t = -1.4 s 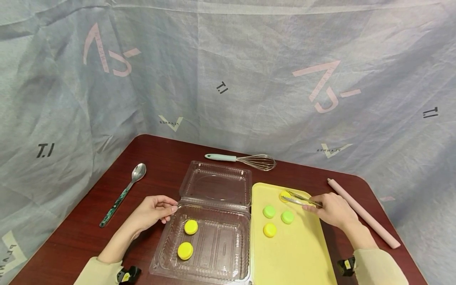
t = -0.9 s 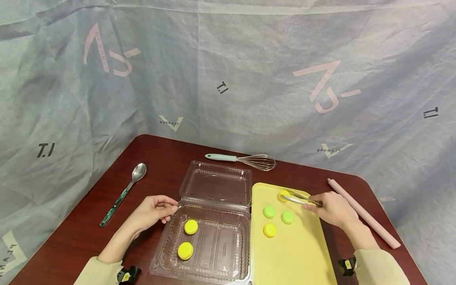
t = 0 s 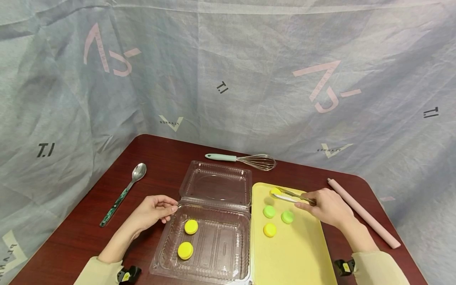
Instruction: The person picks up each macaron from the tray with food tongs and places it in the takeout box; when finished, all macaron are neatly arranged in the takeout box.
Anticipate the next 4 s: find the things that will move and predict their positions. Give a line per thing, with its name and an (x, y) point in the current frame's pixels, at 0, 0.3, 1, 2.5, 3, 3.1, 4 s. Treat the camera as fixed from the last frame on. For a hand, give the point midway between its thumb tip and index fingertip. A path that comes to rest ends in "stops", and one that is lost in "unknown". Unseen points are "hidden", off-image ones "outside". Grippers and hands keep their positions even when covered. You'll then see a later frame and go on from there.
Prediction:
metal food tongs: (294, 197) (288, 197) (274, 201) (241, 219) (236, 225) (235, 226) (230, 228)
yellow macaron: (275, 192) (269, 192) (253, 197) (221, 219) (216, 225) (215, 226) (211, 229)
right hand: (299, 203) (293, 202) (281, 206) (248, 221) (242, 227) (242, 228) (243, 234)

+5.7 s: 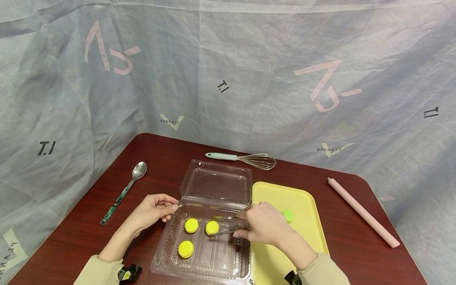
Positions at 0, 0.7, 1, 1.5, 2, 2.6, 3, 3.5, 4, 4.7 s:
metal food tongs: (231, 226) (237, 222) (244, 219) (272, 210) (287, 206) (301, 207) (307, 211) (308, 214) stops
right hand: (242, 231) (246, 226) (253, 222) (273, 214) (291, 211) (307, 212) (314, 216) (315, 220) (316, 222) (317, 223)

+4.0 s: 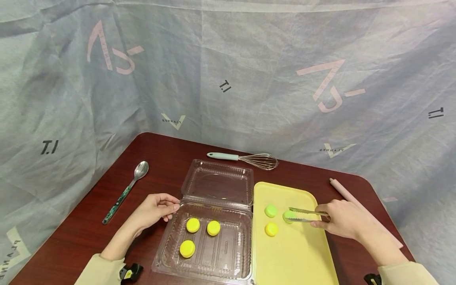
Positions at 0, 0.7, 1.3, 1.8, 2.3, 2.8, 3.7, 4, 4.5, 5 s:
metal food tongs: (309, 215) (310, 217) (310, 217) (310, 213) (303, 212) (293, 209) (267, 214) (257, 220) (244, 228) (235, 237)
green macaron: (289, 216) (289, 216) (290, 216) (289, 212) (282, 211) (270, 208) (245, 216) (236, 223) (224, 231) (216, 241)
right hand: (318, 223) (319, 224) (320, 225) (318, 223) (314, 221) (305, 218) (280, 222) (269, 226) (255, 231) (246, 239)

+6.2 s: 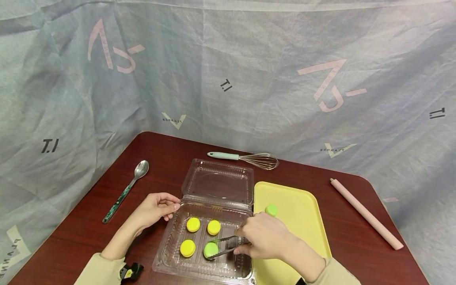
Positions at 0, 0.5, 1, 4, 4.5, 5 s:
metal food tongs: (229, 245) (229, 245) (230, 246) (293, 207) stops
right hand: (243, 248) (242, 249) (239, 249) (298, 212) stops

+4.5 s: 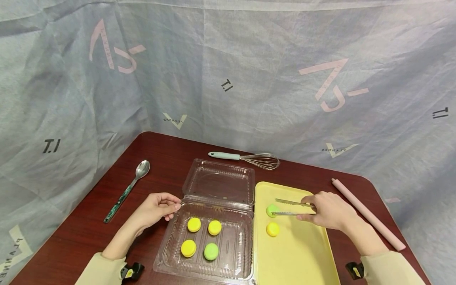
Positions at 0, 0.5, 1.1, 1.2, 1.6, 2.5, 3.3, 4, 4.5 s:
metal food tongs: (295, 208) (293, 209) (291, 210) (291, 210) (291, 208) (292, 206) (289, 201) (274, 206) (262, 214)
green macaron: (272, 211) (272, 211) (272, 211) (272, 211) (272, 210) (272, 206) (269, 201) (253, 208) (242, 216)
right hand: (300, 212) (299, 212) (302, 216) (304, 216) (300, 215) (306, 211) (301, 208) (290, 212) (277, 221)

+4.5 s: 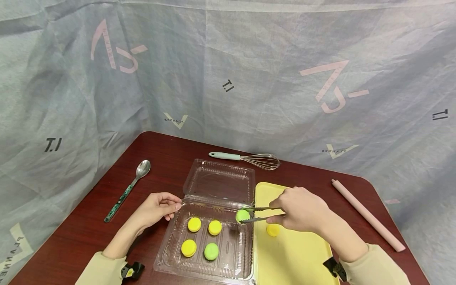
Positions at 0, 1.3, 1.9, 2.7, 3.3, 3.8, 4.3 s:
metal food tongs: (263, 214) (250, 226) (249, 227) (249, 227) (249, 227) (251, 224) (258, 220)
green macaron: (243, 216) (233, 230) stops
right hand: (277, 221) (261, 232) (260, 231) (260, 231) (259, 232) (261, 230) (270, 228)

